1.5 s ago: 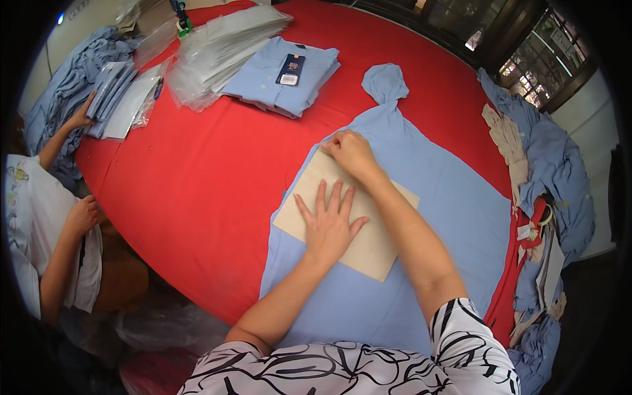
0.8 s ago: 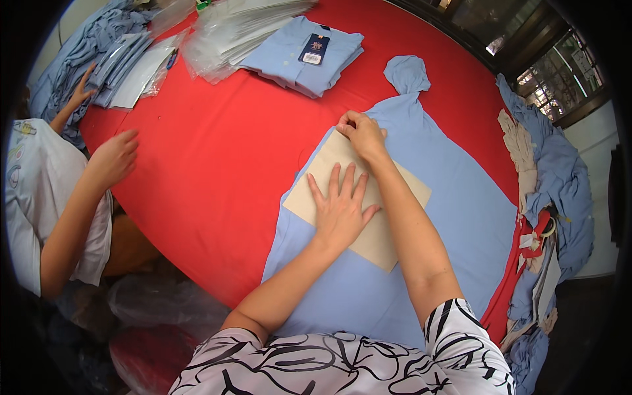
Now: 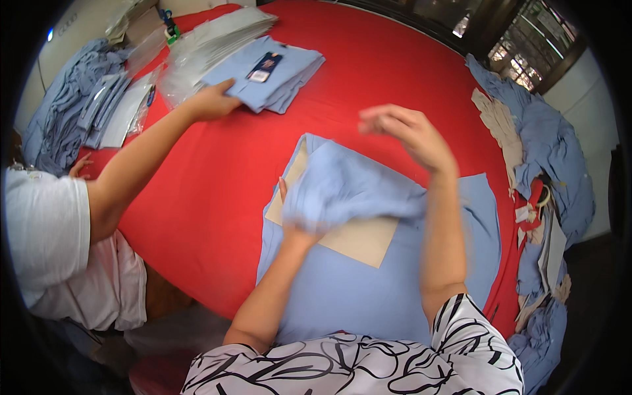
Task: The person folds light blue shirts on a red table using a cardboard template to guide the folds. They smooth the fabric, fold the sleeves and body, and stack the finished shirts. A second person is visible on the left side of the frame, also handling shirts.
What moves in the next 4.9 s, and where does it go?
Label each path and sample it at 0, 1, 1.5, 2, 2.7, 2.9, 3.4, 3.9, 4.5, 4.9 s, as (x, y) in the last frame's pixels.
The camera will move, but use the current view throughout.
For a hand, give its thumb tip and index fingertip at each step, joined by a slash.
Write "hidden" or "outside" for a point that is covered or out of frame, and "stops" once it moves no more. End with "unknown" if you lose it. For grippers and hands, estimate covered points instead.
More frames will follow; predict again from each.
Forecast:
light blue shirt: (405, 237) (405, 261) (392, 261) (400, 265) (400, 263) (394, 259) (395, 258) (398, 258) (408, 264) (397, 258)
cardboard template: (344, 225) (380, 255) stops
red thread snips: hidden hidden (490, 319) (492, 313) (514, 238) stops
left hand: (336, 213)/(326, 186) (306, 191)/(314, 182) (289, 209)/(315, 185) (291, 214)/(315, 187) (292, 215)/(317, 189) (291, 216)/(314, 190) (288, 214)/(315, 188) (290, 214)/(313, 188) (303, 222)/(316, 187) (304, 226)/(314, 189)
right hand: (371, 132)/(360, 119) (495, 285)/(500, 277) (479, 246)/(492, 238) (484, 315)/(492, 315) (508, 239)/(514, 242) (498, 248)/(500, 254) (503, 237)/(505, 244) (486, 274)/(490, 283) (522, 236)/(523, 238) (497, 274)/(502, 271)

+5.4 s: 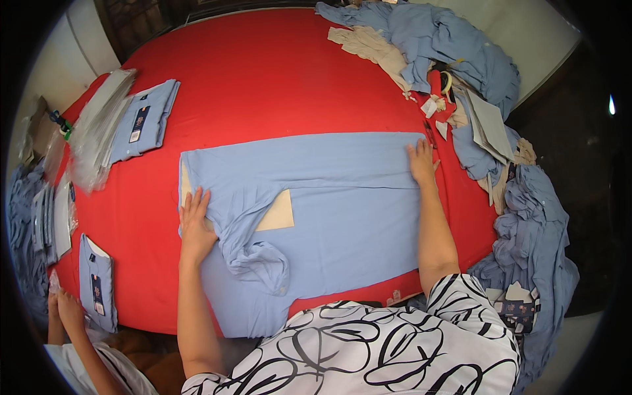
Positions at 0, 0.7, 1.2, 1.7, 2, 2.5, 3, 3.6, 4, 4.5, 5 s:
light blue shirt: (308, 209) (311, 213) (309, 214) (302, 225) (302, 223) (299, 223) (300, 220) (293, 228) (290, 183) (310, 181) (309, 183)
left hand: (218, 225)/(206, 192) (222, 227)/(213, 197) (225, 229)/(215, 198) (222, 228)/(218, 201) (225, 231)/(220, 212) (226, 230)/(219, 212) (231, 230)/(219, 196) (202, 189)/(213, 202) (212, 208)/(201, 203) (208, 199)/(199, 192) (204, 204)/(194, 199)
right hand: (410, 148)/(421, 140) (435, 185)/(436, 178) (402, 150)/(413, 136) (290, 206)/(285, 195) (279, 277)/(274, 262) (323, 249)/(316, 234) (345, 153)/(347, 141) (262, 289)/(259, 283) (368, 221)/(372, 209) (430, 172)/(431, 170) (400, 163)/(416, 150)

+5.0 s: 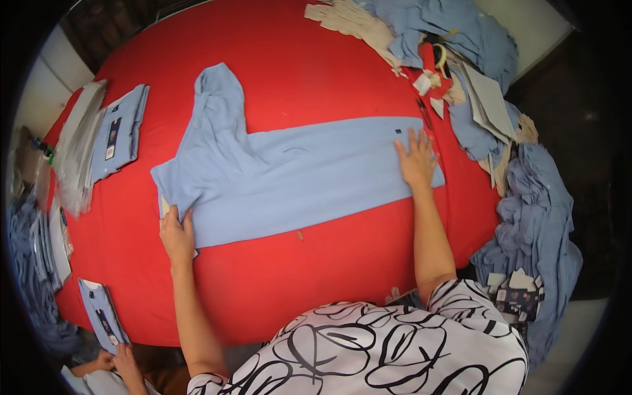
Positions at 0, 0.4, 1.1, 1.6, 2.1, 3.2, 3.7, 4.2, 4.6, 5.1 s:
light blue shirt: (296, 178) (276, 179) (263, 181) (292, 178) (294, 177) (269, 181) stops
left hand: (189, 211)/(178, 207) (197, 208)/(186, 199) (193, 199)/(188, 195) (188, 209)/(191, 202) (186, 210)/(190, 202) (188, 206)/(193, 197) (311, 180)/(319, 166) (330, 172)/(329, 152) (362, 139)/(364, 140) (362, 135)/(364, 131)
right hand: (396, 148)/(413, 132) (313, 103)/(304, 89) (278, 93)/(270, 79) (375, 176)/(362, 172) (420, 162)/(435, 157) (301, 200)/(302, 163) (382, 149)/(377, 139) (380, 164)/(382, 161) (382, 159)/(383, 157) (362, 161)/(355, 152)

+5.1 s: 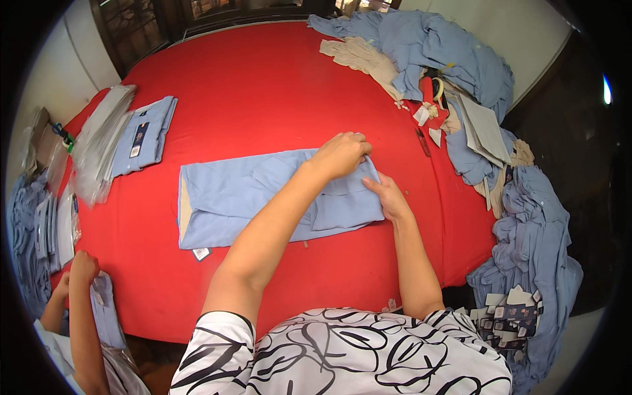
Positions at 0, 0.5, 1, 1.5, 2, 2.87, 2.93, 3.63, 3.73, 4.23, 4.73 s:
light blue shirt: (276, 197) (276, 196) (261, 199) (261, 197) (230, 202) (257, 212) (261, 212) (286, 194) stops
left hand: (363, 158)/(364, 155) (336, 202)/(334, 184) (326, 173)/(316, 173) (291, 152)/(296, 160) (185, 202)/(174, 198) (214, 236)/(201, 229) (226, 241)/(213, 231) (245, 228)/(235, 231) (243, 229)/(234, 235) (251, 242)/(240, 247) (278, 245)/(267, 239)
right hand: (362, 181)/(357, 174) (371, 188)/(364, 183) (338, 207)/(335, 187) (317, 203)/(316, 202) (301, 203)/(300, 194) (308, 210)/(304, 188) (314, 200)/(311, 175) (300, 238)/(296, 222) (308, 247)/(306, 236) (298, 250)/(299, 246) (303, 254)/(303, 250)

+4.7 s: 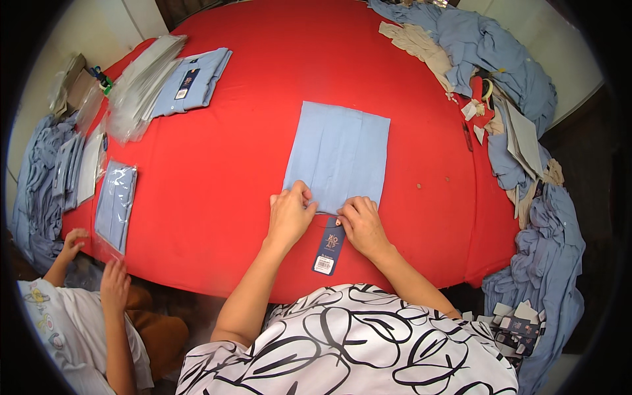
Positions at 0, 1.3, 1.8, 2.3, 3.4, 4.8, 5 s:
light blue shirt: (338, 158) (339, 160) (339, 161) (342, 162) (339, 203) stops
left hand: (317, 205)/(308, 197) (290, 201)/(281, 180) (290, 202)/(295, 195) (287, 200)/(296, 185) (301, 142)/(299, 144) stops
right hand: (341, 219)/(342, 214) (364, 221)/(361, 209) (364, 221)/(361, 209) (375, 219)/(367, 206) (346, 196)/(347, 174) (382, 154)/(382, 145) (385, 158)/(384, 150)

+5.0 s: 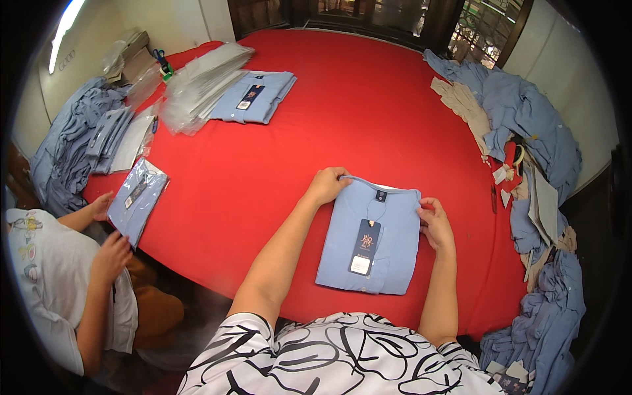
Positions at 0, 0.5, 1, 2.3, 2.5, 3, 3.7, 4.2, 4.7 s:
light blue shirt: (370, 237) (352, 209) (244, 92) (251, 91) stops
light blue shirt: hidden hidden hidden (553, 350) (553, 350) (557, 358) hidden (458, 237) (457, 235)
left hand: (350, 180)/(349, 179) (316, 163)/(324, 149) (233, 58)/(228, 45) (341, 168)/(338, 152) (338, 165)/(335, 149) (338, 164)/(335, 148) (405, 216)/(403, 202) (416, 279)/(413, 274) (442, 296)/(448, 282)
right hand: (419, 209)/(419, 201) (398, 198)/(394, 176) (275, 80)/(277, 68) (459, 288)/(469, 280) (476, 311)/(481, 304) unknown

